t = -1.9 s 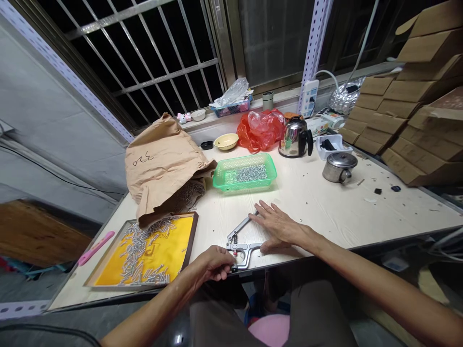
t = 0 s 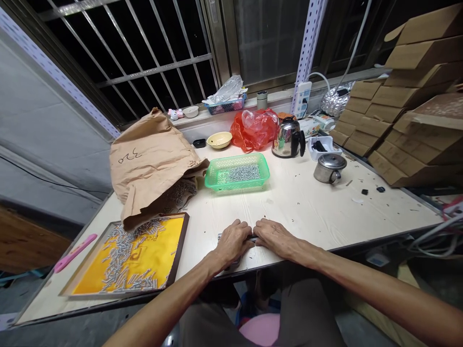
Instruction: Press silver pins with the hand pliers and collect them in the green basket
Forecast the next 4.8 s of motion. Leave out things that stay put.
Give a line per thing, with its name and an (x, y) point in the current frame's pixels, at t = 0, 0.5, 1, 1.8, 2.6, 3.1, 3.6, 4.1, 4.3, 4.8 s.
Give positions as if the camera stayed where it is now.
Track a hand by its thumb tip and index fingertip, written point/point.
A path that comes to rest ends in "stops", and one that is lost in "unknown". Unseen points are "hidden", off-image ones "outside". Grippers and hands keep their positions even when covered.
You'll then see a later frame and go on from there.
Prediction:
silver hand pliers: (249, 238) (237, 241) (231, 248) (231, 246) (230, 257) (234, 249) (237, 244) stops
small silver pin: hidden hidden hidden hidden hidden (204, 261) (224, 256) (228, 259) stops
left hand: (254, 243)/(251, 240) (253, 253)/(256, 240) (259, 259)/(267, 251) (183, 277)/(191, 266) (172, 261)/(176, 264) (205, 252)/(202, 254) (229, 252)/(224, 258) (232, 255)/(221, 265) (233, 258)/(222, 266) (235, 259)/(225, 266)
right hand: (257, 240)/(259, 239) (257, 238)/(256, 231) (244, 222)/(245, 224) (218, 265)/(219, 266) (230, 201)/(226, 190) (260, 252)/(257, 253) (261, 246)/(259, 249) (263, 245)/(258, 247) (262, 246)/(258, 247) (259, 253)/(246, 214)

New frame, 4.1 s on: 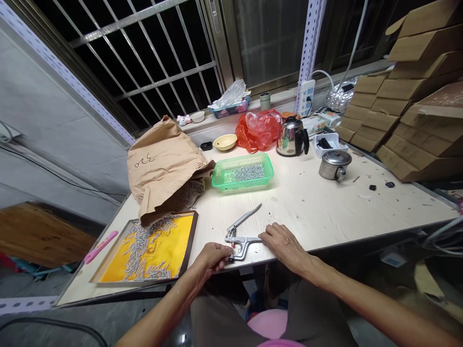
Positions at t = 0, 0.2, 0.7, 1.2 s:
right hand: (267, 239)/(263, 242) (266, 241)/(263, 242) (264, 247)/(251, 211) (264, 243)/(257, 222)

